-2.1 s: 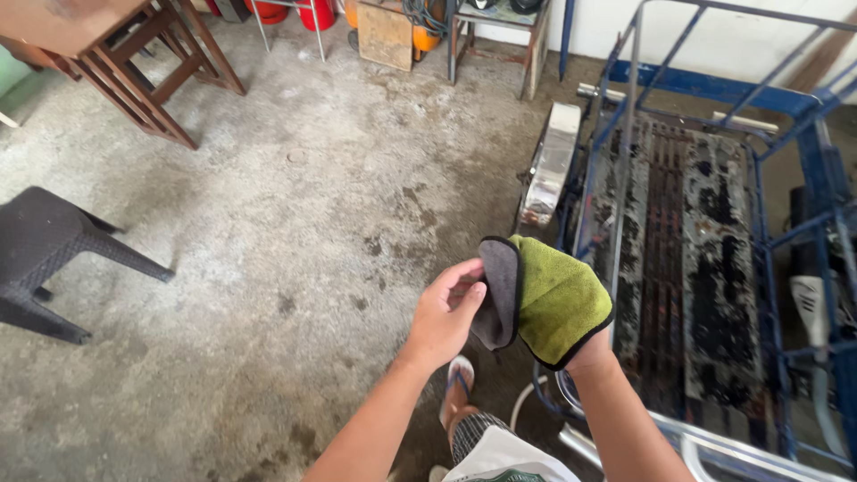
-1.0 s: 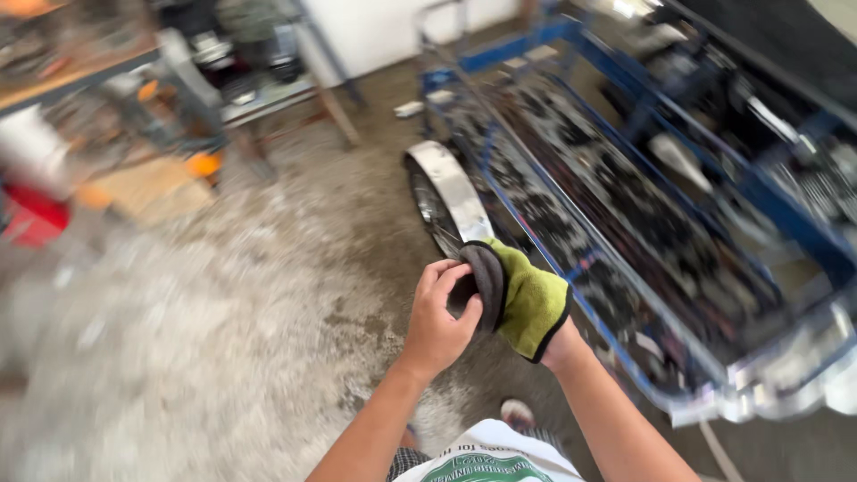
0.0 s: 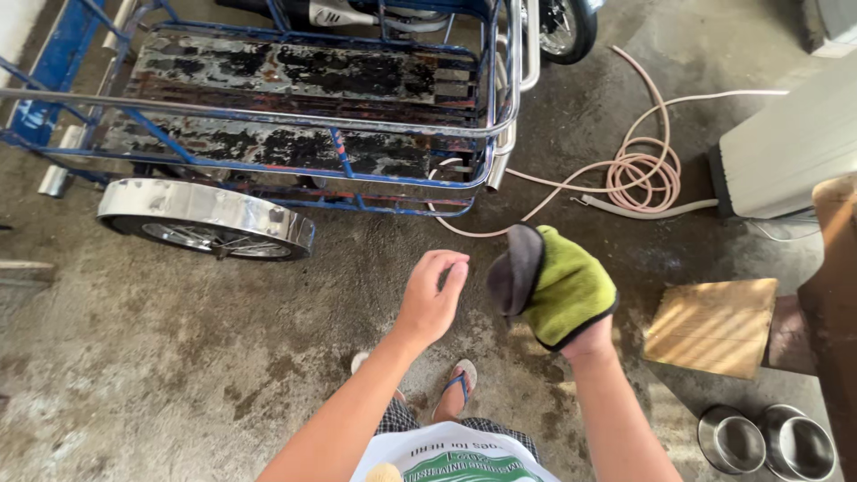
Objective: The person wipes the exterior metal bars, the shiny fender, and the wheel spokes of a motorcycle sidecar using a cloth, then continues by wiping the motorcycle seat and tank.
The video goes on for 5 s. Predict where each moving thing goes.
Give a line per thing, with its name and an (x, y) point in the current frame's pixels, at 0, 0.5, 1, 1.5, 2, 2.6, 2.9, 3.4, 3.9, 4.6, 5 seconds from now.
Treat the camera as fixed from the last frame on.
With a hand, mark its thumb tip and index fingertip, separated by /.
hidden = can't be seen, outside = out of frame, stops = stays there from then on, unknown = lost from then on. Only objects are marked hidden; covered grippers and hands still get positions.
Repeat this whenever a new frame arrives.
green and gray microfiber cloth: (549, 285) (558, 266) (521, 223) (499, 217) (490, 222) (500, 202) (512, 190) (509, 184) (419, 203) (406, 187) (374, 175)
left hand: (460, 266)/(462, 260) (402, 196)/(393, 175) (392, 167)/(376, 147) (409, 174)/(392, 149) (403, 168)/(390, 144) (381, 183)/(369, 158) (378, 183)/(364, 158) (373, 182)/(365, 160) (377, 185)/(371, 163) (378, 191)/(373, 187) (332, 174)/(326, 183)
right hand: (583, 259)/(550, 241) (595, 255)/(572, 231) (541, 212)/(531, 205) (496, 199)/(487, 195) (489, 209)/(489, 202) (501, 186)/(504, 179) (505, 177)/(510, 168) (500, 171)/(510, 161) (393, 204)/(398, 182) (400, 192)/(394, 181) (366, 188)/(357, 160)

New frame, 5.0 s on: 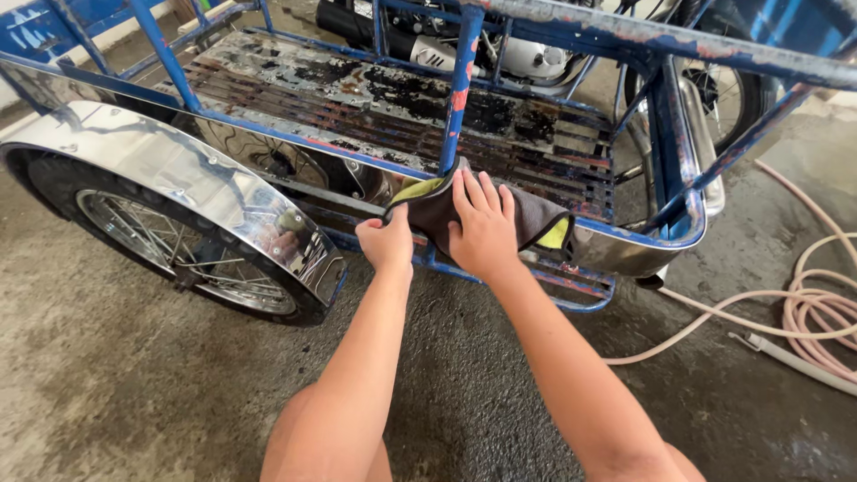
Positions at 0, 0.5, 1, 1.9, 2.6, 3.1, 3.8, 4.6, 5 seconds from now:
green and gray microfiber cloth: (469, 212) (424, 216) (370, 192) (414, 25) (570, 10) (463, 49) outside (653, 64) (497, 3)
left hand: (402, 206)/(389, 220) (464, 182)/(464, 196) (388, 145)/(376, 162) outside outside (533, 2)/outside outside outside/(640, 3) outside
right hand: (457, 225)/(458, 174) (563, 201)/(559, 194) (581, 183)/(586, 206) (579, 177)/(583, 199) (576, 174)/(579, 194) (575, 175)/(578, 197) (566, 173)/(566, 195) (550, 190)/(554, 194) (568, 175)/(570, 199)

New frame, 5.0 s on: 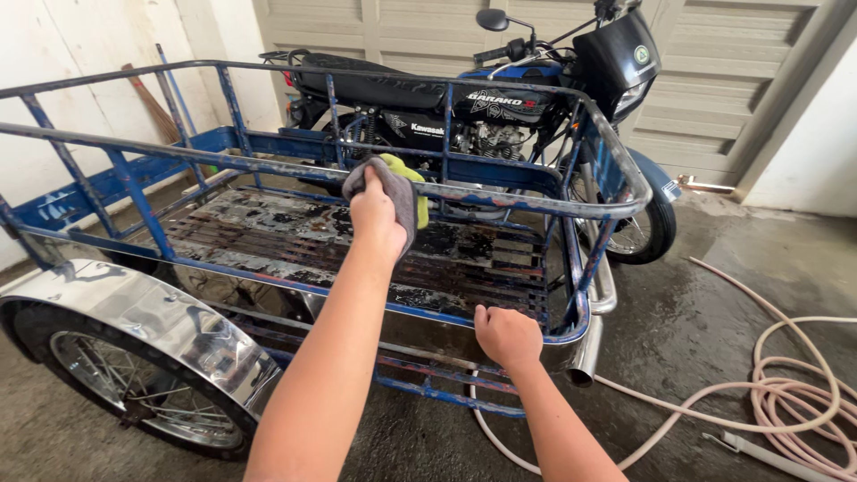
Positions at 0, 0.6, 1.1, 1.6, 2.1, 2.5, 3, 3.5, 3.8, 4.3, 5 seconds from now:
green and gray microfiber cloth: (391, 191) (314, 305) (316, 298) (288, 302) (280, 291) (337, 308) (303, 178) (267, 169) (279, 188) (246, 168) (165, 181)
left hand: (368, 164)/(394, 164) (297, 277)/(320, 278) (352, 297)/(338, 292) (339, 295)/(329, 290) (325, 283)/(312, 290) (365, 278)/(364, 272) (356, 166)/(343, 141) (299, 162)/(258, 151) (302, 162)/(297, 149) (279, 151)/(260, 143) (207, 155)/(200, 147)
right hand: (479, 307)/(488, 328) (473, 297)/(485, 291) (489, 303)/(499, 318) (544, 319)/(547, 328) (542, 321)/(545, 331) (536, 315)/(539, 327) (537, 312)/(539, 320) (537, 311)/(539, 319) (535, 307)/(539, 319) (544, 306)/(546, 317) (524, 306)/(527, 316)

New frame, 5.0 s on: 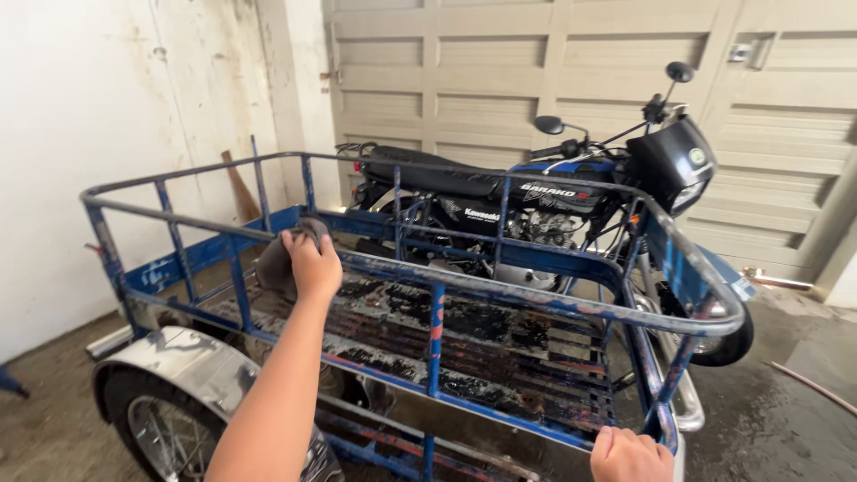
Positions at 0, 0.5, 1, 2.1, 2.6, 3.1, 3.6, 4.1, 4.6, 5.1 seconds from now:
green and gray microfiber cloth: (291, 254) (288, 248) (417, 281) (335, 363) (408, 427) outside (520, 478) outside outside outside
left hand: (329, 236)/(323, 229) (329, 224)/(327, 221) (450, 274)/(451, 269) (376, 376)/(352, 363) (443, 424)/(442, 414) outside/(535, 478) outside outside outside outside
right hand: (611, 431)/(614, 444) (612, 428)/(613, 439) (620, 429)/(624, 447) (643, 459)/(640, 476) (634, 457)/(634, 476) outside/(627, 480) outside outside outside outside

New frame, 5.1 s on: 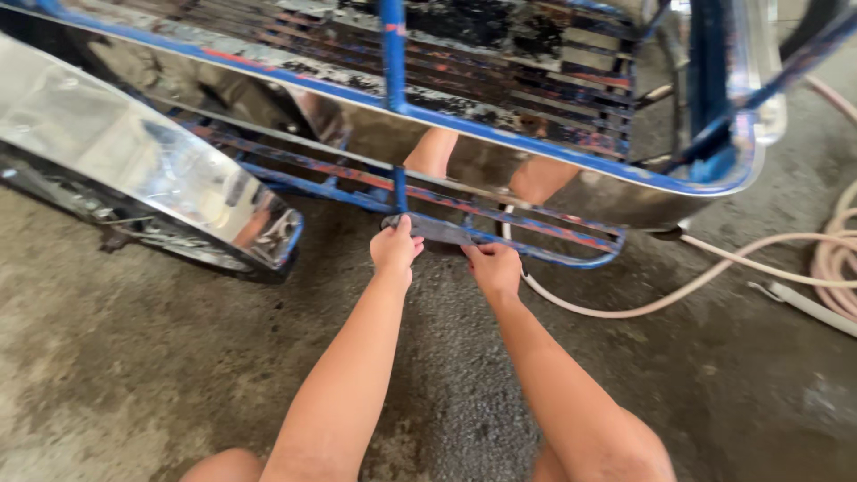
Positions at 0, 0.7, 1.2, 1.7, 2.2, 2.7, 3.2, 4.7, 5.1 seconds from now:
green and gray microfiber cloth: (431, 230) (291, 217) (154, 175) (162, 143) (186, 139) (156, 114) (205, 83) (112, 74) (179, 115)
left hand: (407, 216)/(413, 226) (220, 208)/(252, 237) (173, 204)/(105, 179) (174, 174)/(113, 149) (199, 154)/(127, 123) (175, 130)/(102, 107) (229, 111)/(160, 85) (56, 56)/(4, 26) (182, 92)/(106, 54)
right hand: (465, 245)/(474, 254) (327, 194)/(341, 187) (197, 201)/(187, 141) (197, 169)/(169, 111) (217, 160)/(210, 105) (191, 135)/(163, 78) (234, 112)/(214, 59) (94, 89)/(71, 19) (216, 159)/(194, 103)

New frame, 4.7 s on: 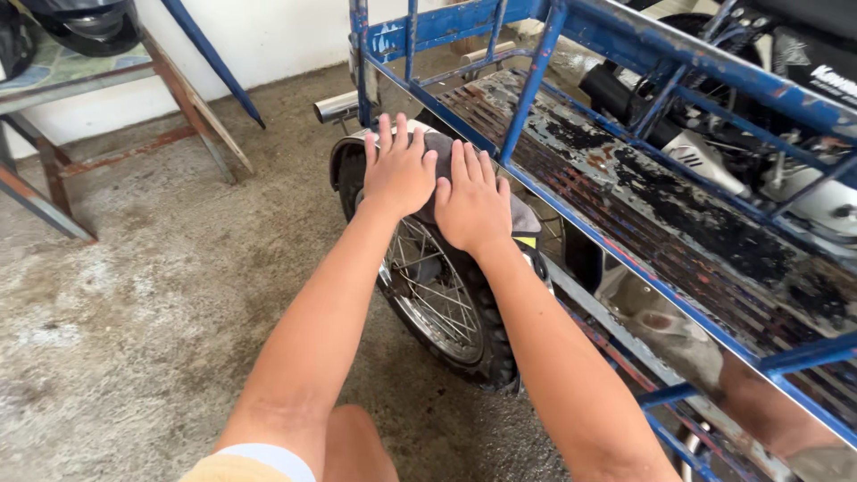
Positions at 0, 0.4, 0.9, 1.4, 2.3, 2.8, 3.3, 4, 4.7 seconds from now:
green and gray microfiber cloth: (453, 181) (484, 233) (424, 166) (452, 191) (465, 215) (458, 199) (473, 216) (370, 132) (405, 71)
left hand: (433, 156)/(418, 127) (501, 224)/(473, 178) (420, 135)/(383, 122) (481, 185)/(447, 145) (505, 224)/(500, 179) (491, 202)/(485, 161) (449, 209)/(434, 193) (342, 49)/(356, 42) (351, 73)/(352, 58)
right hand: (441, 186)/(461, 145) (482, 271)/(496, 230) (504, 261)/(523, 239) (488, 267)/(542, 236) (513, 258)/(536, 241) (505, 246)/(517, 243) (508, 219)/(511, 203) (435, 181)/(471, 113) (460, 79)/(473, 62)

